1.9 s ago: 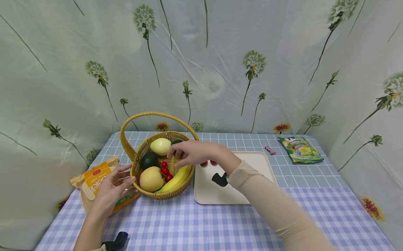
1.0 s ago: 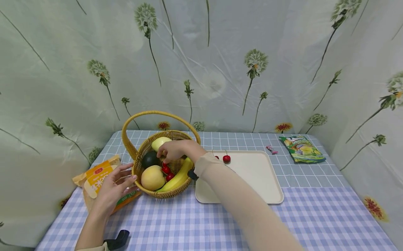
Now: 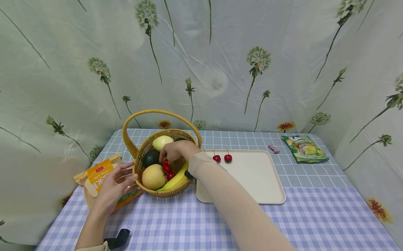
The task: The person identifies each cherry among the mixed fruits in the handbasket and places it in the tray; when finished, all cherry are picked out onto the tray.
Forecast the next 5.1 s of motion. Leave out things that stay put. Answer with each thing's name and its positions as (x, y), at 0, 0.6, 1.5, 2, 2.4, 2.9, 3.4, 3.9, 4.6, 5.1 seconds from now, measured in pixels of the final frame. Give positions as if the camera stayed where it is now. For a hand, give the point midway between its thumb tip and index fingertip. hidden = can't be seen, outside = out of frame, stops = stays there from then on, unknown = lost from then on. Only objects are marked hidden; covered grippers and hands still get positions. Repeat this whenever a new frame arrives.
red cherry with stem: (166, 163) (169, 163) (170, 161) (167, 162) (167, 161) (168, 161) (173, 159) (193, 156) (224, 155) (240, 157)
right hand: (163, 164) (167, 163) (170, 164) (165, 163) (163, 166) (165, 167) (168, 167) (188, 165) (218, 162) (235, 162)

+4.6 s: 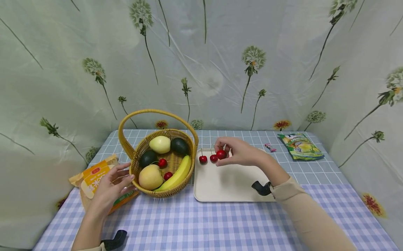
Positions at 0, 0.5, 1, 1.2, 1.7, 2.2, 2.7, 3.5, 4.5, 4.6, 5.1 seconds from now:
red cherry with stem: (221, 154) (237, 156) stops
right hand: (215, 161) (232, 161) (233, 161) (231, 161) (231, 163) (236, 163) (235, 160) (234, 152) (197, 167) (194, 168) (176, 166)

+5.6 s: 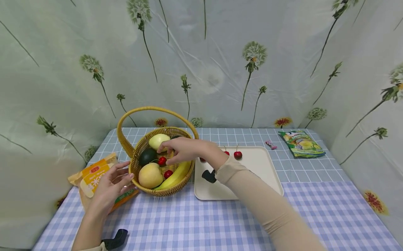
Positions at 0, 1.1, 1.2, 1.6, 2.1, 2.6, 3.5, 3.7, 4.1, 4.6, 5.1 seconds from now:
red cherry with stem: (162, 161) (162, 161) (162, 161) (162, 163) (162, 166) (163, 164) (166, 164) (169, 166) (184, 169) (211, 166) (239, 157)
right hand: (159, 159) (154, 159) (155, 160) (156, 163) (160, 167) (162, 165) (162, 165) (166, 167) (182, 171) (209, 166) (238, 158)

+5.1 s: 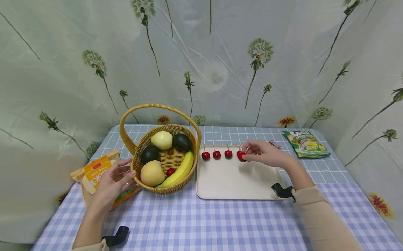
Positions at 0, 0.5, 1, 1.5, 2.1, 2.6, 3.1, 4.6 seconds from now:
red cherry with stem: (242, 157) (252, 157) stops
right hand: (242, 157) (251, 157) (251, 155) (251, 155) (251, 155) (252, 150) (228, 158) (159, 169)

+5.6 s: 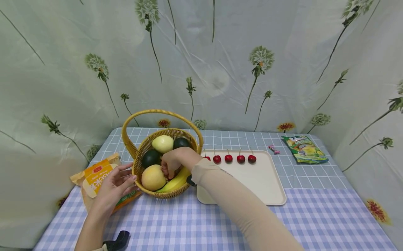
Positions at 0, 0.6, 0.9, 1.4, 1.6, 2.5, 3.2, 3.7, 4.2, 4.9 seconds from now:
red cherry with stem: hidden (169, 177) (169, 176) (171, 170) (172, 168) (207, 167) (254, 158) (268, 159) (264, 160) (264, 161)
right hand: (168, 179) (169, 180) (168, 179) (167, 173) (167, 172) (204, 171) (252, 159) (266, 159) (263, 161) (263, 162)

